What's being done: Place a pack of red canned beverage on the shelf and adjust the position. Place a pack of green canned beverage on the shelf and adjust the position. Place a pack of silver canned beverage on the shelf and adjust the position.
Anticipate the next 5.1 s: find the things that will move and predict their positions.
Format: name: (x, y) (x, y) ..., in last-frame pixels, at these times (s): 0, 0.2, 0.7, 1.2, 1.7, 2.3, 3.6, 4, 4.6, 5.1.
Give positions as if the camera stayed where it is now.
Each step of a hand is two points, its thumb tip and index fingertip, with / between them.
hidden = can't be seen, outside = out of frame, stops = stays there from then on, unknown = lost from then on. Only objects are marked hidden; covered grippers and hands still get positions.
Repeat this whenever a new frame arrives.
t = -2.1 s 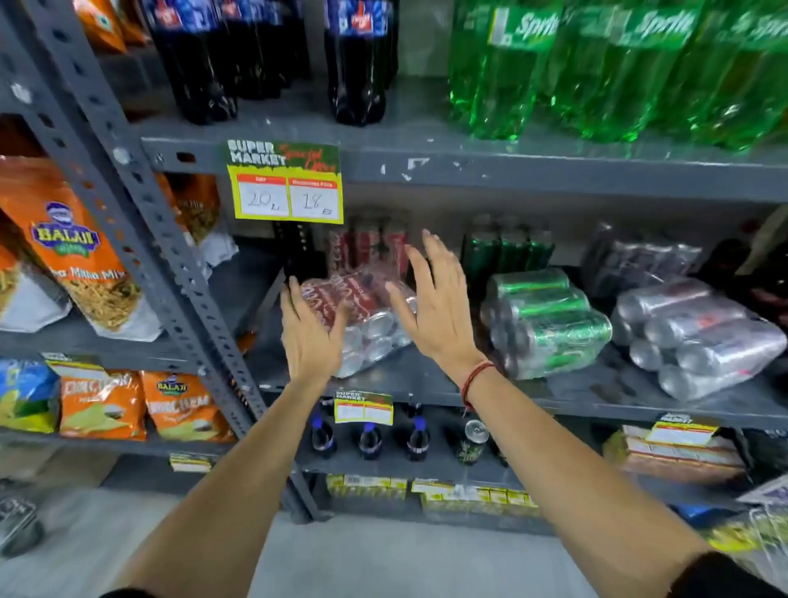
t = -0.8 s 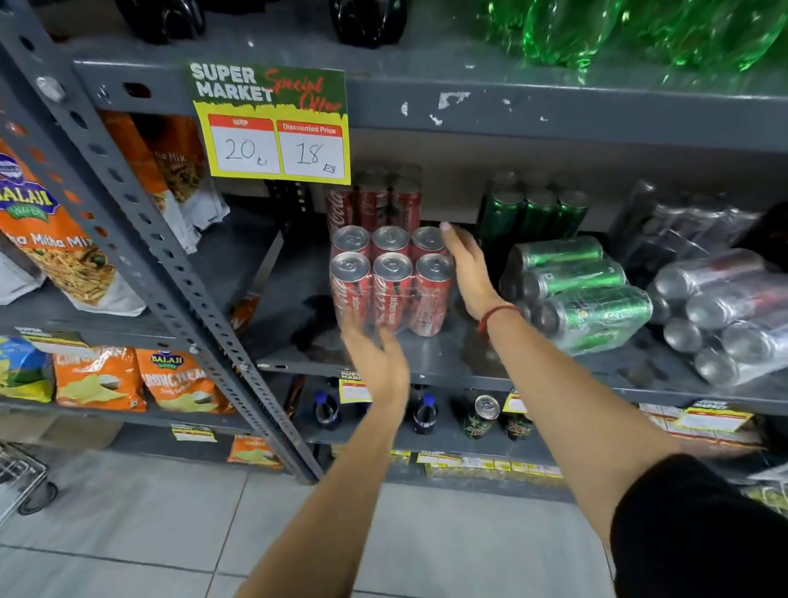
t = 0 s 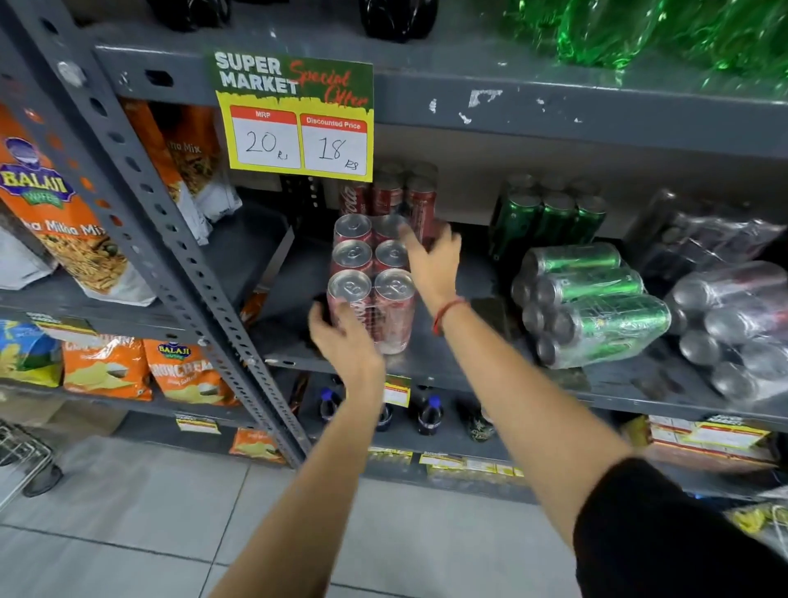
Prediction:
green Sprite can six-pack: (589, 306) (589, 306) (589, 306) (589, 306) (590, 314) (587, 291) (577, 290) (566, 287) (562, 293) (547, 293)
left hand: (338, 300)/(317, 304) (380, 291)/(329, 316) (347, 255)/(355, 258) (355, 240)/(326, 217) (620, 267)/(578, 237) (562, 246)/(516, 241) (547, 274)/(514, 275) (571, 285)/(511, 292) (532, 249)/(499, 246) (766, 288)/(723, 269)
right hand: (397, 226)/(420, 228) (373, 229)/(385, 218) (415, 263)/(437, 269) (496, 262)/(511, 265) (636, 302)/(652, 346) (618, 289)/(659, 265) (650, 293)/(633, 292) (617, 262)/(638, 257) (648, 302)/(659, 293) outside

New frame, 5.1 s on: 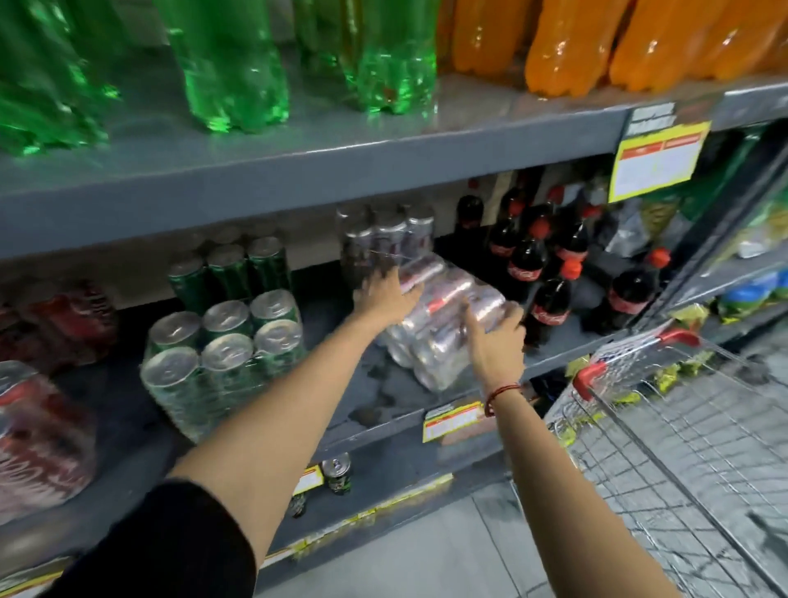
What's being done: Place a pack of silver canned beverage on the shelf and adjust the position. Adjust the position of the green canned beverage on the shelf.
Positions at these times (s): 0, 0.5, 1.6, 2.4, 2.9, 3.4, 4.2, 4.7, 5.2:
silver Diet Coke can six-pack: (441, 319) (439, 325) (421, 316) (427, 315) (426, 312) (430, 304) (443, 331) (447, 331) (457, 327)
left hand: (420, 282)/(398, 270) (417, 274)/(383, 302) (393, 357)/(362, 349) (378, 323)/(384, 323) (486, 374)/(403, 352) (424, 361)/(379, 330) (424, 401)/(388, 362) (426, 401)/(396, 362) (208, 420)/(189, 433)
right hand: (465, 302)/(507, 307) (469, 295)/(484, 307) (491, 287)/(501, 273) (472, 329)/(468, 322) (463, 258)/(469, 258) (473, 331)/(484, 302) (479, 386)/(494, 341) (482, 386)/(498, 349) (332, 414)/(352, 382)

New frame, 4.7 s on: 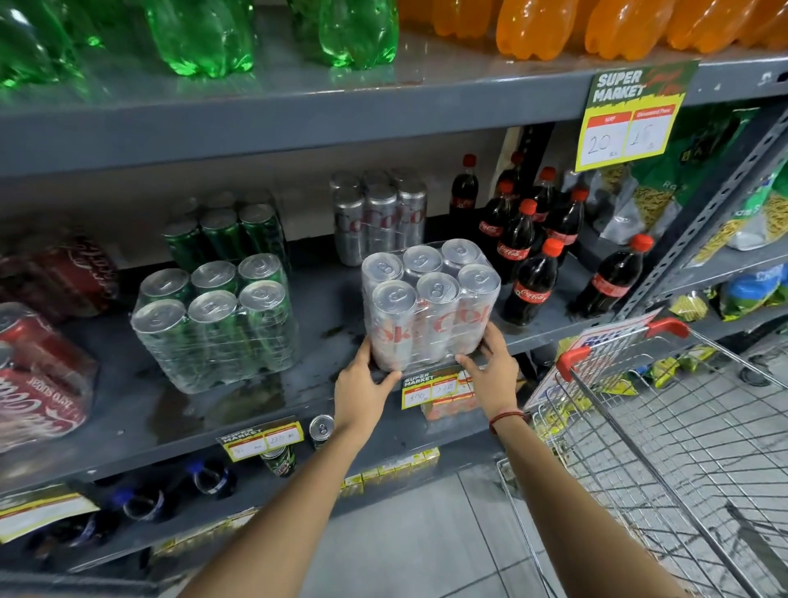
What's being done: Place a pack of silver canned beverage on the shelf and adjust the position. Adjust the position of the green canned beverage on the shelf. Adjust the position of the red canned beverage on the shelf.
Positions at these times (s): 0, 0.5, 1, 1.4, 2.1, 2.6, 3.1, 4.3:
red Coca-Cola can six-pack: (37, 377) (37, 377) (37, 377) (37, 377) (37, 377) (37, 377) (82, 359) (82, 375)
green Sprite can six-pack: (217, 321) (217, 321) (223, 324) (236, 341) (241, 349) stops
left hand: (401, 369)/(374, 331) (190, 373)/(170, 383) (211, 390)/(172, 347) (219, 415)/(172, 367) (220, 423)/(174, 376) (50, 436)/(48, 425) outside outside
right hand: (457, 359)/(476, 324) (308, 375)/(329, 346) (269, 380)/(296, 322) (282, 397)/(310, 344) (285, 406)/(314, 352) (190, 432)/(204, 417) (19, 451)/(74, 386) (16, 486)/(65, 426)

